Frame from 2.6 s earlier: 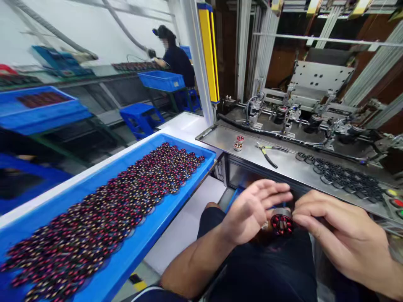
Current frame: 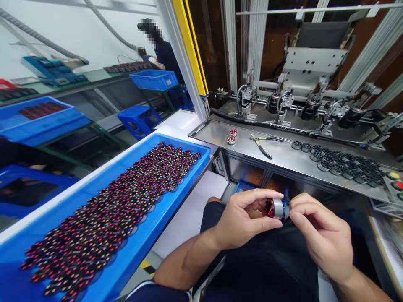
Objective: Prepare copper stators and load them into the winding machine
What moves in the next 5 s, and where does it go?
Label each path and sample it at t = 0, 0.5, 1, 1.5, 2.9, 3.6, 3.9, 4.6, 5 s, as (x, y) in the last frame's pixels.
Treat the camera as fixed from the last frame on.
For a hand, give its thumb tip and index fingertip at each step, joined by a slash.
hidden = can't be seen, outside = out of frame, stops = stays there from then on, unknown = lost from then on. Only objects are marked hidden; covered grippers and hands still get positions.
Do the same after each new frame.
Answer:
red-wound stator: (275, 208) (272, 212) (259, 215) (229, 188) (248, 190) (253, 195) (254, 196) (250, 200) (251, 202)
green-and-black cutting pliers: (259, 143) (259, 143) (259, 143) (258, 142) (278, 237) (274, 227) (274, 226) (273, 229) (271, 228)
left hand: (285, 229)/(283, 197) (274, 222)/(289, 204) (262, 231)/(269, 209) (233, 194)/(233, 179) (256, 200)/(251, 180) (261, 205)/(258, 185) (262, 206)/(259, 187) (250, 202)/(254, 192) (252, 204)/(255, 194)
right hand: (289, 213)/(289, 222) (292, 228)/(295, 210) (279, 190)/(283, 203) (258, 151)/(260, 140) (275, 262)/(270, 237) (267, 243)/(263, 214) (268, 239)/(261, 217) (267, 244)/(263, 216) (266, 241)/(260, 214)

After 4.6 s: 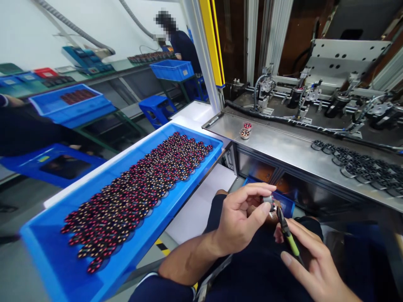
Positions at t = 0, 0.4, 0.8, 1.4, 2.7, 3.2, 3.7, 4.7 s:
red-wound stator: (268, 203) (268, 205) (270, 206) (273, 210) (275, 210) (273, 208) (274, 208) (261, 204)
green-and-black cutting pliers: (288, 236) (286, 234) (289, 234) (290, 232) hidden hidden (297, 241) (304, 238)
left hand: (268, 205)/(273, 195) (269, 207)/(274, 198) (271, 212)/(277, 201) (274, 216)/(281, 208) (274, 219)/(278, 211) (272, 219)/(271, 214) (273, 219)/(273, 214) (267, 220)/(261, 193)

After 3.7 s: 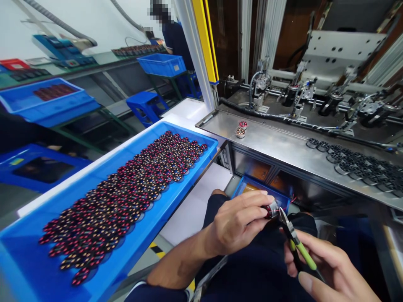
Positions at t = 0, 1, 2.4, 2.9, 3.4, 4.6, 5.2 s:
red-wound stator: (272, 209) (259, 205) (150, 191) (166, 184) hidden hidden hidden
copper-wound stator: (241, 133) (241, 133) (241, 133) (241, 133) (241, 133) (232, 131) (283, 202)
green-and-black cutting pliers: (296, 242) (302, 237) hidden (279, 136) (279, 139) (281, 138) (281, 142)
left hand: (271, 220)/(271, 216) (265, 221)/(258, 195) (159, 197)/(157, 183) (170, 189)/(169, 179) (231, 124)/(229, 121) (239, 139)/(223, 121) (282, 215)/(260, 183)
right hand: (296, 272)/(283, 232) (301, 256)/(290, 225) unknown

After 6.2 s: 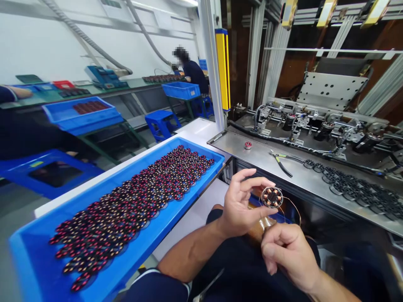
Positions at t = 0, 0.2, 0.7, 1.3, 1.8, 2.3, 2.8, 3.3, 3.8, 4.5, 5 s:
copper-wound stator: (272, 198) (275, 205) (280, 215) (277, 212) (274, 213) (274, 219) (272, 218) (272, 220) (271, 218) (274, 219) (282, 224)
left hand: (279, 214)/(256, 174) (276, 221)/(260, 180) (288, 238)/(275, 190) (282, 222)/(283, 198) (285, 230)/(282, 203) (281, 229)/(281, 208) (281, 232)/(278, 206) (282, 240)/(281, 209) (278, 235)/(282, 210) (282, 237)/(284, 210) (290, 246)/(290, 220)
right hand: (260, 250)/(262, 258) (299, 230)/(284, 231) (291, 228)/(295, 249) (282, 226)/(285, 219) (290, 221)/(290, 229) (289, 216)/(286, 221) (290, 219)/(288, 224) (289, 225)/(289, 235) (289, 231)/(289, 223) (290, 236)/(292, 226) (289, 236)/(288, 240)

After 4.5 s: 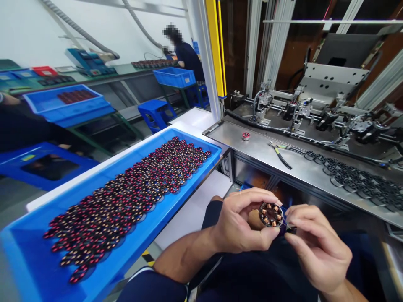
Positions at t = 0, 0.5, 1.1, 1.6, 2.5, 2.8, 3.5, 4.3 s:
copper-wound stator: (271, 215) (279, 220) (283, 221) (284, 210) (289, 213) (291, 216) (287, 214) (295, 221)
left hand: (280, 235)/(282, 206) (289, 247)/(289, 216) (296, 246)/(284, 211) (281, 226)/(281, 205) (291, 228)/(289, 213) (299, 243)/(290, 202) (296, 238)/(291, 203) (289, 225)/(288, 214)
right hand: (288, 232)/(291, 224) (287, 233)/(286, 240) (299, 226)/(292, 229) (299, 219)/(296, 221) (304, 222)/(302, 225) (302, 215)/(300, 224) (294, 207)/(290, 218) (305, 233)/(308, 230)

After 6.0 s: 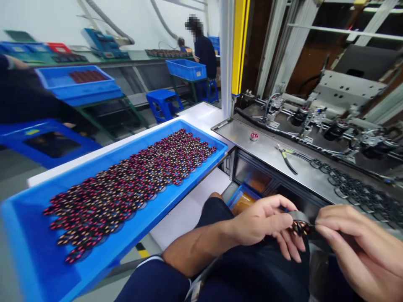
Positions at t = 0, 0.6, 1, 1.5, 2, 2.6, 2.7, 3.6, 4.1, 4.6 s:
copper-wound stator: (299, 223) (307, 227) (303, 228) (307, 223) (303, 210) (305, 222) (304, 222) (300, 227) (296, 240) (268, 195)
left hand: (294, 224)/(298, 220) (299, 220)/(317, 239) (283, 198)/(305, 213) (313, 250)/(303, 208) (305, 231)/(300, 205) (315, 257)/(307, 207) (319, 257)/(310, 214) (308, 246)/(316, 222) (297, 254)/(321, 243) (272, 211)/(274, 187)
right hand: (318, 227)/(318, 229) (333, 232)/(332, 240) (331, 227)/(328, 235) (333, 220)/(333, 228) (312, 227)/(300, 242) (303, 233)/(318, 217) (301, 234)/(319, 219) (332, 231)/(333, 240) (328, 249)/(311, 247) (295, 174)/(298, 164)

